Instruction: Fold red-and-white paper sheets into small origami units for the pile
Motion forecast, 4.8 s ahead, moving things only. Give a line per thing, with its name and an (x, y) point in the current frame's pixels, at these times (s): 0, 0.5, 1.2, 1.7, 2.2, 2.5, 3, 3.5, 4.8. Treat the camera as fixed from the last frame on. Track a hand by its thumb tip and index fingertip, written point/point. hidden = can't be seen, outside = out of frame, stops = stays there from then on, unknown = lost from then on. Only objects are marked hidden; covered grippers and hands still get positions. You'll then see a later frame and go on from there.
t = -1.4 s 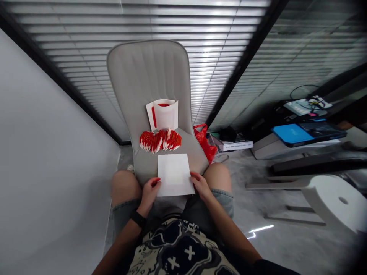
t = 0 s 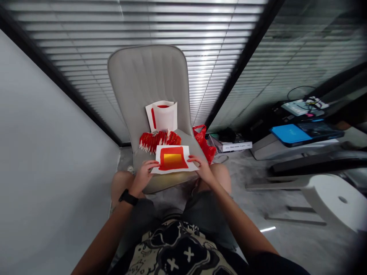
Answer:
white paper sheet with red and gold square: (173, 160) (174, 165) stops
left hand: (158, 169)/(161, 165) (161, 170)/(161, 173) (173, 182)/(176, 171) (174, 181)/(175, 170) (174, 179)/(174, 169) (174, 179)/(174, 169) (174, 180)/(174, 169) (174, 180)/(173, 169) (172, 181)/(168, 169)
right hand: (190, 165)/(188, 162) (186, 170)/(188, 172) (187, 169)/(190, 160) (182, 172)/(182, 164) (183, 172)/(183, 163) (183, 172)/(183, 163) (182, 172)/(182, 163) stops

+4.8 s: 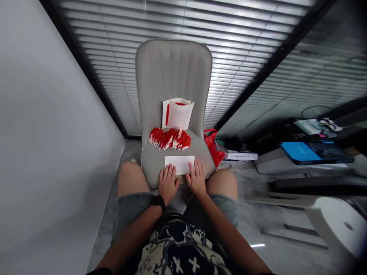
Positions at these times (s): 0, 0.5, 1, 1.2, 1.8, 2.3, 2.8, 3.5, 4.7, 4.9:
white paper sheet with red and gold square: (180, 165) (181, 166) (181, 166) (181, 166) (181, 166) (181, 165) (181, 167) (182, 174) (176, 165) (175, 165)
left hand: (178, 180)/(176, 167) (177, 181)/(176, 167) (178, 180)/(176, 168) (177, 179)/(175, 167) (183, 188)/(180, 175) (173, 186)/(172, 175) (180, 185)/(185, 175) (181, 186)/(186, 182) (167, 169)/(167, 171) (166, 168)/(165, 171)
right hand: (187, 174)/(189, 163) (178, 182)/(177, 172) (186, 179)/(190, 169) (186, 179)/(192, 170) (186, 180)/(193, 170) (187, 180)/(193, 170) (197, 179)/(196, 174) (199, 177)/(196, 171) (185, 163)/(185, 167) (183, 162)/(183, 165)

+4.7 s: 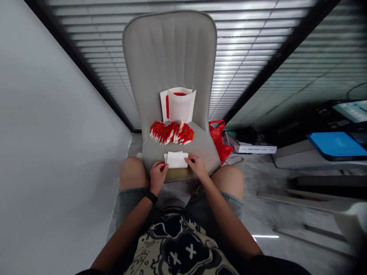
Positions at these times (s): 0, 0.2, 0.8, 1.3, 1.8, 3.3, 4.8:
white paper sheet with red and gold square: (177, 160) (176, 159) (174, 159) (180, 167) (178, 165) stops
left hand: (167, 164)/(168, 166) (166, 163)/(166, 166) (165, 166)/(165, 167) (170, 174)/(173, 171) (168, 174)/(172, 171) (177, 175)/(178, 164) (169, 169)/(171, 159)
right hand: (186, 157)/(187, 162) (185, 157)/(185, 159) (181, 158)/(182, 158) (193, 175)/(186, 172) (189, 175)/(187, 175) (187, 162)/(190, 165) (182, 167)/(184, 156)

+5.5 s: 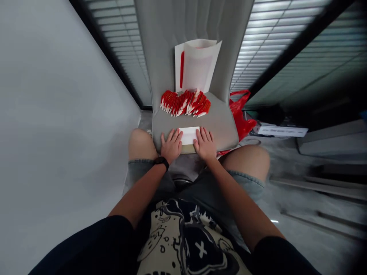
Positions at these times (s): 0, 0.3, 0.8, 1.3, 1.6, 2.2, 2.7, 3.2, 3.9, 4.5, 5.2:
white paper sheet with red and gold square: (189, 135) (189, 136) (187, 136) (190, 137) (190, 138) (192, 133) (195, 137) (200, 136) stops
left hand: (181, 143)/(183, 133) (180, 143)/(182, 132) (180, 142)/(181, 131) (183, 139)/(179, 131) (183, 139)/(179, 131) (186, 139)/(180, 127) (195, 151)/(201, 145) (192, 144)/(195, 143) (197, 140)/(202, 140) (191, 148)/(200, 143) (191, 149)/(197, 139)
right hand: (194, 141)/(197, 130) (194, 141)/(196, 130) (195, 141)/(197, 130) (197, 139)/(202, 131) (200, 137)/(199, 135) (204, 135)/(201, 133) (207, 152)/(210, 137) (217, 146)/(212, 140) (208, 143)/(206, 142) (207, 143)/(206, 141) (212, 140)/(212, 135)

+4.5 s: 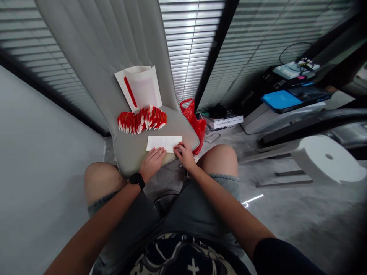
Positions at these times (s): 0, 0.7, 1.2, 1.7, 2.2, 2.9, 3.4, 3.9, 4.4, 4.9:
left hand: (161, 160)/(168, 152) (161, 161)/(163, 150) (161, 161)/(164, 150) (161, 161)/(163, 151) (160, 162)/(158, 151) (160, 161)/(160, 150) (159, 162)/(154, 150) (159, 163)/(154, 150) (154, 170)/(155, 153) (154, 170)/(154, 153)
right hand: (175, 150)/(173, 148) (177, 146)/(177, 142) (170, 157)/(171, 147) (170, 160)/(172, 148) (171, 161)/(172, 148) (162, 161)/(166, 148) (171, 164)/(176, 152) (173, 167)/(176, 153) (179, 166)/(176, 153) (174, 146)/(176, 139)

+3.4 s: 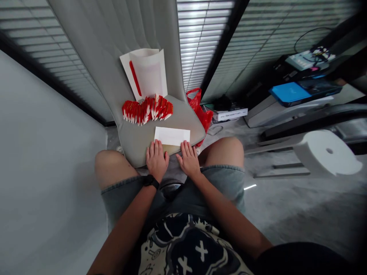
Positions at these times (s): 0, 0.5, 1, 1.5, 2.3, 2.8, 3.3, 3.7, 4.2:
white paper sheet with red and gold square: (172, 137) (174, 137) (172, 138) (170, 137) (172, 139) (172, 140) (172, 141) (172, 138) (165, 129)
left hand: (166, 153)/(161, 141) (166, 154)/(160, 141) (161, 160)/(162, 144) (161, 161)/(161, 144) (163, 159)/(160, 144) (163, 159)/(159, 144) (165, 159)/(161, 143) (165, 158)/(158, 142) (156, 140)/(162, 142)
right hand: (178, 155)/(182, 143) (180, 158)/(182, 144) (185, 157)/(182, 145) (181, 137)/(182, 130) (175, 132)/(178, 130) (175, 132)/(176, 130) (173, 133)/(174, 132) (176, 130)/(175, 130) (160, 139)/(160, 138)

